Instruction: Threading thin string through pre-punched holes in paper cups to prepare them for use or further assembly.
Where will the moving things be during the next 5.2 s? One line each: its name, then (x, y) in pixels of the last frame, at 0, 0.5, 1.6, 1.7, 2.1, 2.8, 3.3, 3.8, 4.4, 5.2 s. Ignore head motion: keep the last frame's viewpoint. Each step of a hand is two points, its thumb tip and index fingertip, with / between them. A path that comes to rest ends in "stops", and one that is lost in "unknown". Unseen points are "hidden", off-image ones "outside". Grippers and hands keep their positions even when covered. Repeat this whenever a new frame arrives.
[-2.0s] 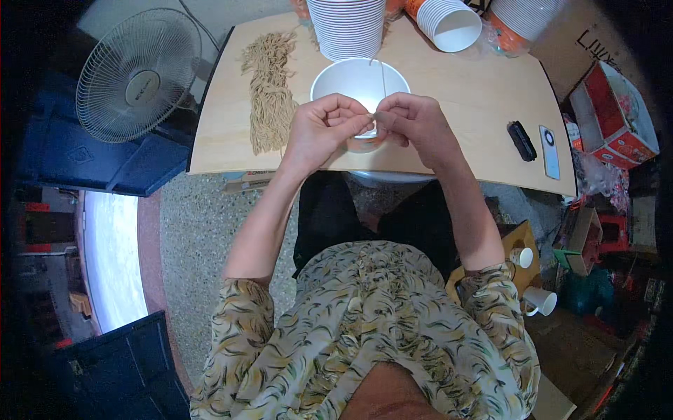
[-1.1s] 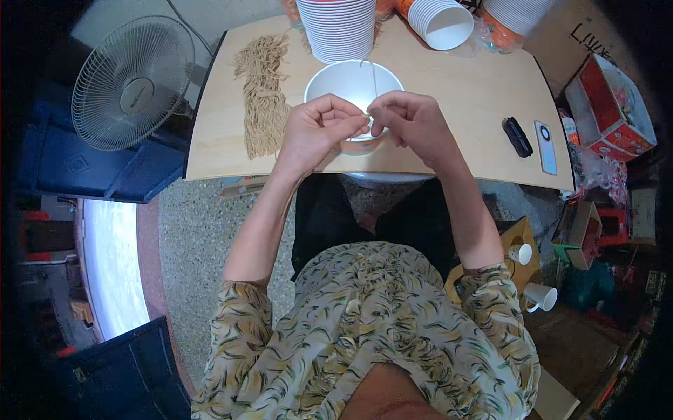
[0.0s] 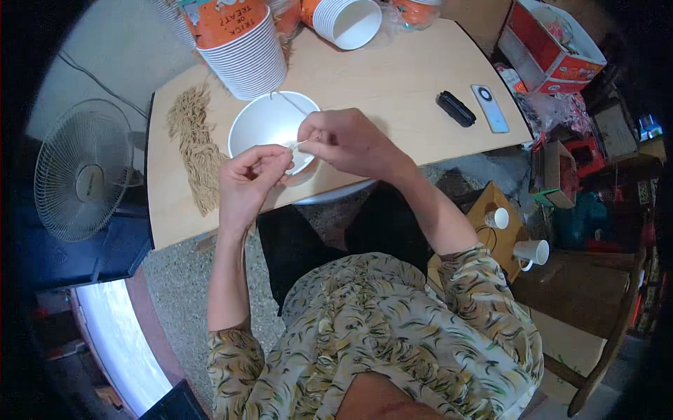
orange printed paper cup: (273, 132) (279, 140) outside outside outside (227, 3) (221, 10) stops
orange printed paper cup: (356, 24) (356, 24) (356, 24) (356, 24) (356, 24) (356, 24) (343, 28) (356, 26) (385, 54) (352, 74)
orange printed paper cup: hidden hidden hidden hidden hidden hidden hidden hidden (353, 26) (305, 89)
thin tan string: (301, 111) (320, 118) hidden hidden hidden hidden hidden hidden hidden hidden
left hand: (286, 157)/(288, 149) (277, 181)/(278, 174) outside outside (183, 23)/(191, 22) outside (323, 15)/(326, 8) (321, 17)/(321, 12) (300, 34)/(300, 25) (332, 134)/(302, 81)
right hand: (309, 145)/(308, 140) (339, 103)/(340, 105) outside outside outside outside/(309, 7) (333, 15)/(329, 20) (328, 17)/(328, 27) (366, 60)/(372, 62) (354, 109)/(352, 99)

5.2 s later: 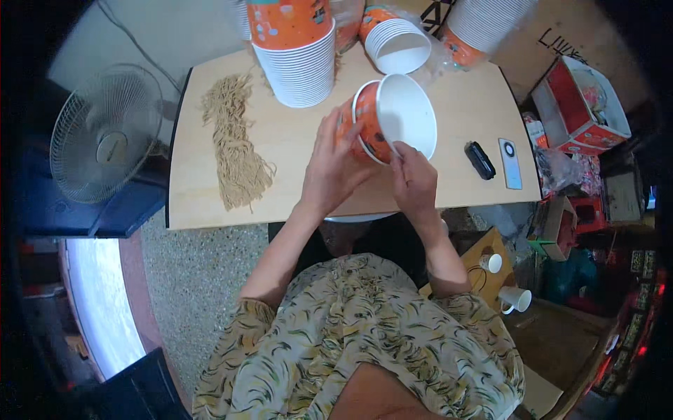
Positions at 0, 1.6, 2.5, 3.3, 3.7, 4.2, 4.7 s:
orange printed paper cup: (400, 118) (425, 108) (354, 97) stops
orange printed paper cup: (355, 124) (409, 57) stops
left hand: (369, 170)/(357, 119) (368, 100)/(368, 73) (264, 149)/(247, 133) (257, 149)/(243, 132) (371, 179)/(368, 158) (409, 190)/(415, 180) (380, 201)/(381, 201)
right hand: (395, 155)/(396, 145) (435, 136)/(435, 125) (280, 159)/(284, 157) (487, 196)/(483, 196) (442, 173)/(436, 159) (423, 185)/(425, 170) (399, 201)/(394, 194)

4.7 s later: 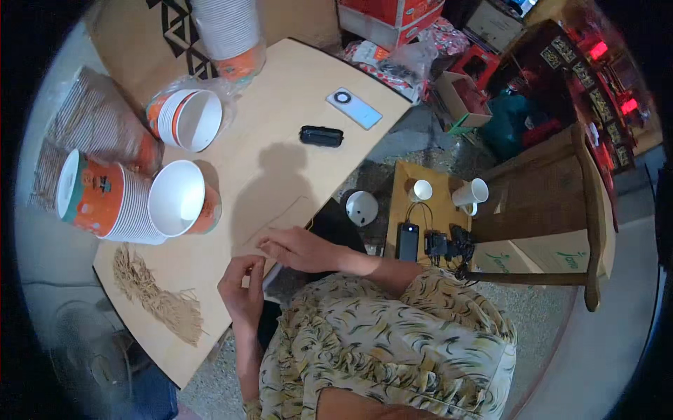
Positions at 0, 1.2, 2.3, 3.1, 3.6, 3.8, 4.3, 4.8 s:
orange printed paper cup: (183, 198) (188, 197) (198, 225) (206, 227) (206, 229) (214, 220) stops
thin tan string: (276, 218) (330, 247) (234, 213) (249, 215) (240, 225) (239, 221) (234, 230) (233, 231)
left hand: (257, 261)/(257, 260) (205, 222)/(207, 207) (218, 242)/(208, 208) (236, 252)/(240, 225) (240, 249)/(230, 222) (189, 236)/(171, 219) (184, 218)/(180, 205) (183, 211)/(180, 201)
right hand: (268, 249)/(264, 245) (406, 247)/(405, 252) (238, 216)/(240, 214) (250, 225)/(251, 217) (243, 226)/(243, 219) (242, 226)/(243, 224) (235, 237)/(241, 235) (235, 239)/(240, 236)

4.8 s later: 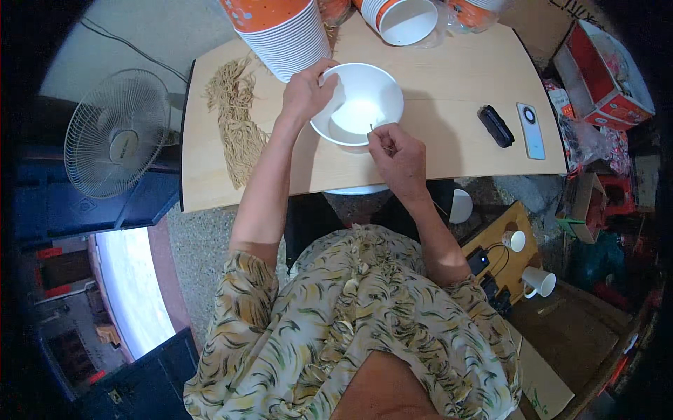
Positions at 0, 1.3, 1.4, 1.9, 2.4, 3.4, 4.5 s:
orange printed paper cup: (356, 106) (326, 113) (323, 116) (302, 118) (317, 115) (302, 114) (302, 114)
thin tan string: (372, 129) (435, 191) (438, 191) (369, 132) (373, 127) (400, 126) (397, 126)
left hand: (336, 76)/(338, 67) (285, 103)/(295, 75) (283, 105)/(291, 77) (268, 113)/(274, 84) (300, 95)/(303, 71) (396, 120)/(398, 135) (398, 111)/(399, 133)
right hand: (371, 137)/(377, 139) (373, 134)/(372, 132) (371, 137)/(371, 136) (389, 136)/(386, 133) (400, 131)/(399, 127) (408, 124)/(406, 119) (415, 126)/(417, 123)

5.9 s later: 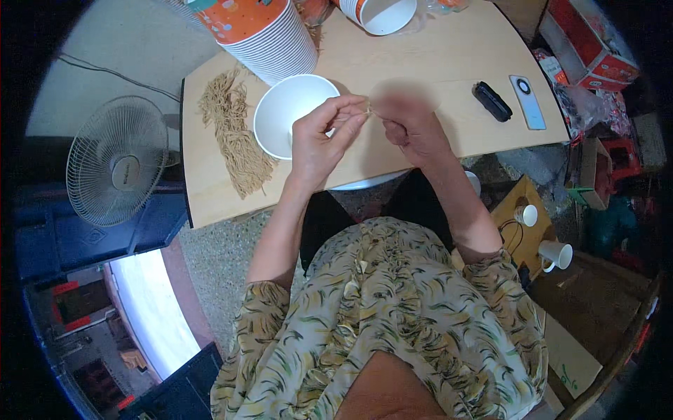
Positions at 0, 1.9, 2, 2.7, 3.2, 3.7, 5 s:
thin tan string: (368, 109) (359, 119) (360, 119) stops
left hand: (361, 120)/(360, 100) (350, 116)/(354, 115) (350, 116)/(353, 116) (354, 120)/(356, 117) (357, 123)/(360, 117) (357, 123)/(360, 120) (355, 122)/(354, 118)
right hand: (378, 105)/(376, 109) (370, 127)/(370, 118) (368, 130)/(368, 119) (366, 123)/(368, 123) (367, 120)/(367, 122) stops

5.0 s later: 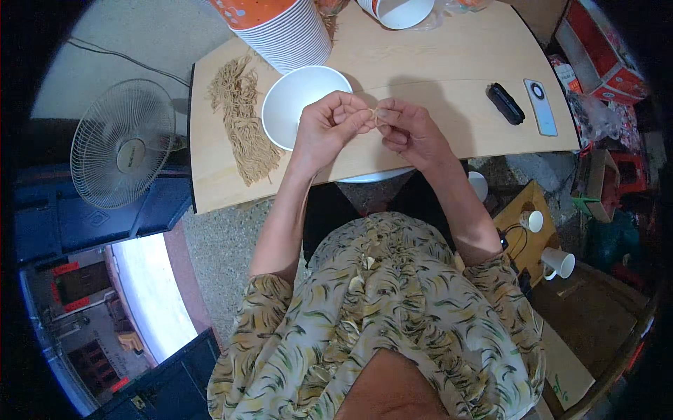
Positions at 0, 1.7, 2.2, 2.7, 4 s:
thin tan string: (374, 115) (408, 150) (428, 151) (423, 125) (352, 115)
left hand: (367, 115)/(366, 110) (383, 148)/(382, 140) (350, 143)/(349, 134) (314, 151)/(310, 131) (376, 195)/(378, 190)
right hand: (383, 112)/(379, 112) (424, 151)/(429, 151) (512, 152)/(508, 151) (521, 142)/(510, 117) (382, 161)/(380, 136)

